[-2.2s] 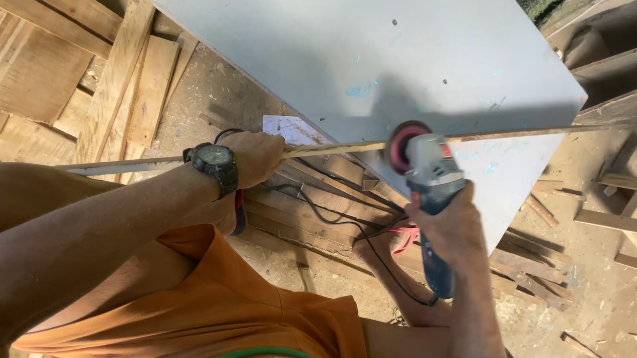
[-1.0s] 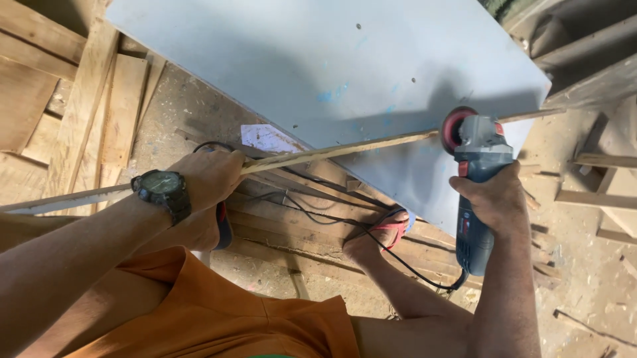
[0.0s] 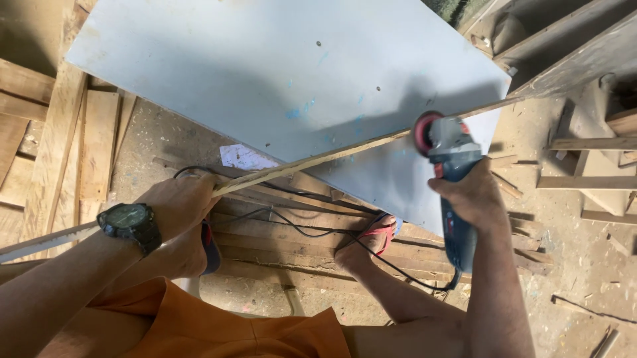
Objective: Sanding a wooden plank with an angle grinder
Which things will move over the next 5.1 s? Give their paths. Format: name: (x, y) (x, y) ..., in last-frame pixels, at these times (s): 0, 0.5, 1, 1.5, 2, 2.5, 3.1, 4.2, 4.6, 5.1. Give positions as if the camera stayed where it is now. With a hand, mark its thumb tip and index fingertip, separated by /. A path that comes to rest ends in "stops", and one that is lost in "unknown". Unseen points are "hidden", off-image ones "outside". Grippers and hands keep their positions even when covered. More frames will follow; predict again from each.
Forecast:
long thin wooden plank: (259, 177) (260, 178) (261, 177) (258, 177) (252, 176) (257, 172) (260, 163) (250, 184) (251, 186) (246, 188)
blue angle grinder with red disc: (455, 182) (454, 182) (421, 191) (461, 178) (413, 189) (481, 186) (459, 201) (432, 208) (472, 201) (434, 204)
left hand: (219, 197)/(213, 194) (218, 201)/(211, 197) (217, 201)/(210, 197) (213, 200)/(207, 194) (211, 198)/(202, 196) (221, 195)/(237, 176) (220, 178)/(215, 178) (221, 195)/(217, 194) (221, 201)/(214, 198) (214, 203)/(209, 197)
right hand: (423, 183)/(461, 168) (425, 182)/(464, 167) (402, 199)/(434, 177) (434, 180)/(472, 166) (391, 198)/(421, 173) (456, 183)/(476, 173) (436, 205)/(459, 175) (407, 213)/(441, 193) (448, 203)/(483, 189) (409, 214)/(440, 187)

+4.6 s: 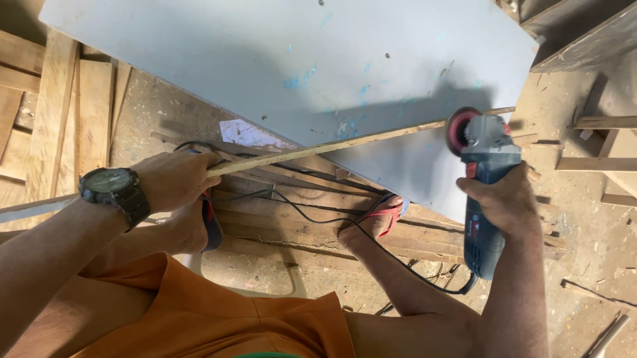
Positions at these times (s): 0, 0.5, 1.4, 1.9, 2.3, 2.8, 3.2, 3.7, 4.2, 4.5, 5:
blue angle grinder with red disc: (487, 182) (444, 184) (441, 182) (486, 176) (522, 167) (484, 177) (529, 159) (523, 161) (498, 173) (527, 156) (537, 167)
left hand: (220, 178)/(213, 175) (213, 180)/(207, 173) (210, 182)/(203, 179) (211, 184)/(200, 180) (206, 185)/(195, 181) (207, 183)/(198, 181) (206, 184)/(197, 180) (208, 185)/(195, 180) (206, 181)/(199, 178) (205, 181)/(200, 176) (206, 178)/(195, 181)
right hand: (460, 183)/(500, 169) (417, 195)/(452, 166) (411, 193)/(449, 165) (459, 182)/(493, 154) (499, 162)/(512, 151) (457, 185)/(491, 143) (500, 151)/(516, 144) (499, 154)/(512, 147) (474, 174)/(506, 154) (504, 151)/(519, 148) (514, 156)/(530, 148)

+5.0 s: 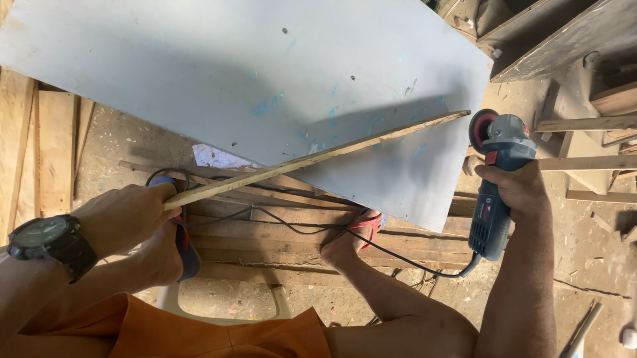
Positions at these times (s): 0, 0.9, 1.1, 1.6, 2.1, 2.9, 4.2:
blue angle grinder with red disc: (500, 177) (413, 188) (386, 200) (459, 178) (474, 169) (480, 162) (459, 175)
left hand: (178, 208)/(166, 211) (183, 206)/(177, 206) (181, 207)/(178, 207) (181, 208)/(173, 204) (181, 207)/(172, 204) (182, 206)/(169, 209) (189, 205)/(186, 201)
right hand: (478, 168)/(492, 159) (389, 202)/(418, 172) (365, 206)/(396, 184) (436, 185)/(451, 158) (451, 170)/(462, 157) (455, 157)/(468, 152) (434, 177)/(449, 164)

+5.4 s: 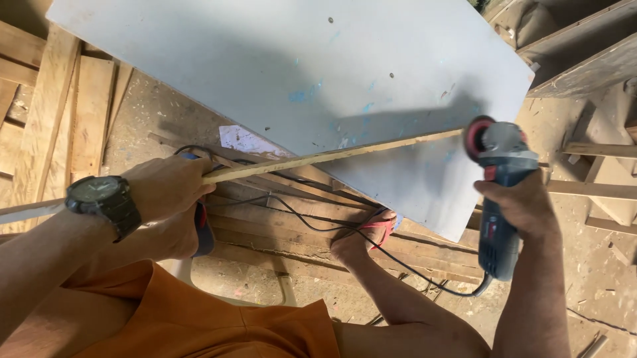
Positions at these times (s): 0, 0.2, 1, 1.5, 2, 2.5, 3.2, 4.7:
long thin wooden plank: (249, 169) (249, 168) (270, 151) (267, 161) (274, 158) stops
blue angle grinder with red disc: (503, 189) (521, 184) (524, 230) (389, 208) (427, 193) (382, 207) (416, 194) (438, 184)
left hand: (214, 186)/(202, 186) (212, 186)/(201, 182) (229, 178)/(238, 143) (242, 187)/(243, 146) (245, 184)/(243, 148) (246, 183)/(243, 147) (249, 182)/(225, 146) (241, 178)/(239, 145)
right hand: (475, 188)/(491, 167) (498, 174)/(516, 169) (502, 227)/(524, 203) (368, 220)/(406, 193) (401, 195)/(444, 181) (357, 218)/(397, 193) (389, 199)/(433, 183) (415, 184)/(453, 168)

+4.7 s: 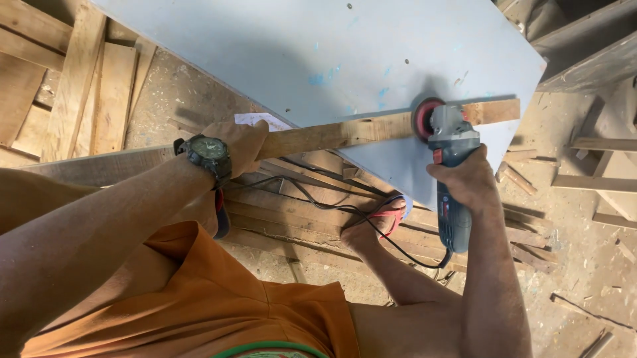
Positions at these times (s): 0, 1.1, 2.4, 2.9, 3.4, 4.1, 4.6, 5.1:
long thin wooden plank: (289, 142) (290, 139) (279, 140) (275, 140) (272, 139) (267, 140) stops
blue angle grinder with red disc: (451, 169) (452, 178) (476, 167) (484, 168) (450, 160) (478, 144) (492, 132) (473, 141)
left hand: (259, 162)/(257, 130) (261, 162)/(261, 129) (255, 166)/(248, 141) (256, 155)/(236, 140) (243, 163)/(244, 136) (234, 156)/(231, 140) (233, 154)/(232, 135) (233, 163)/(234, 139)
right hand: (429, 168)/(466, 154) (427, 178)/(466, 168) (445, 165)/(479, 157) (460, 165)/(500, 158) (429, 164)/(464, 149) (451, 146)/(490, 134) (467, 133)/(490, 125) (451, 149)/(481, 124)

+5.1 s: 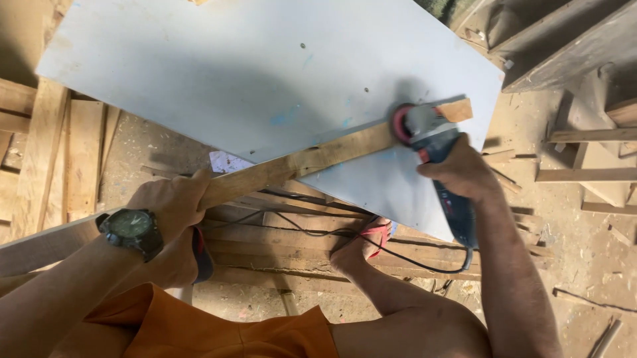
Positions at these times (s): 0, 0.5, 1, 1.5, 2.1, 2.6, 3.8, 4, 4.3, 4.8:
long thin wooden plank: (235, 185) (234, 186) (234, 188) (232, 188) (233, 187) (231, 187) (231, 194) (224, 194) (221, 193) (219, 190)
blue angle grinder with red disc: (441, 164) (481, 149) (467, 158) (493, 147) (455, 176) (482, 173) (484, 186) (473, 186) (489, 185) (482, 185)
left hand: (203, 211)/(201, 188) (200, 213)/(193, 201) (200, 214)/(192, 203) (197, 209)/(189, 203) (194, 209)/(188, 205) (195, 214)/(191, 200) (194, 220)/(189, 205) (177, 216)/(189, 189) (170, 216)/(173, 204) (172, 216)/(169, 204)
right hand: (419, 175)/(447, 145) (457, 148)/(467, 144) (443, 167)/(457, 143) (470, 143)/(482, 143) (434, 179)/(454, 152) (461, 170)/(498, 160) (464, 181)/(488, 173) (453, 183)/(483, 174) (467, 179)/(500, 175) (461, 186)/(472, 179)

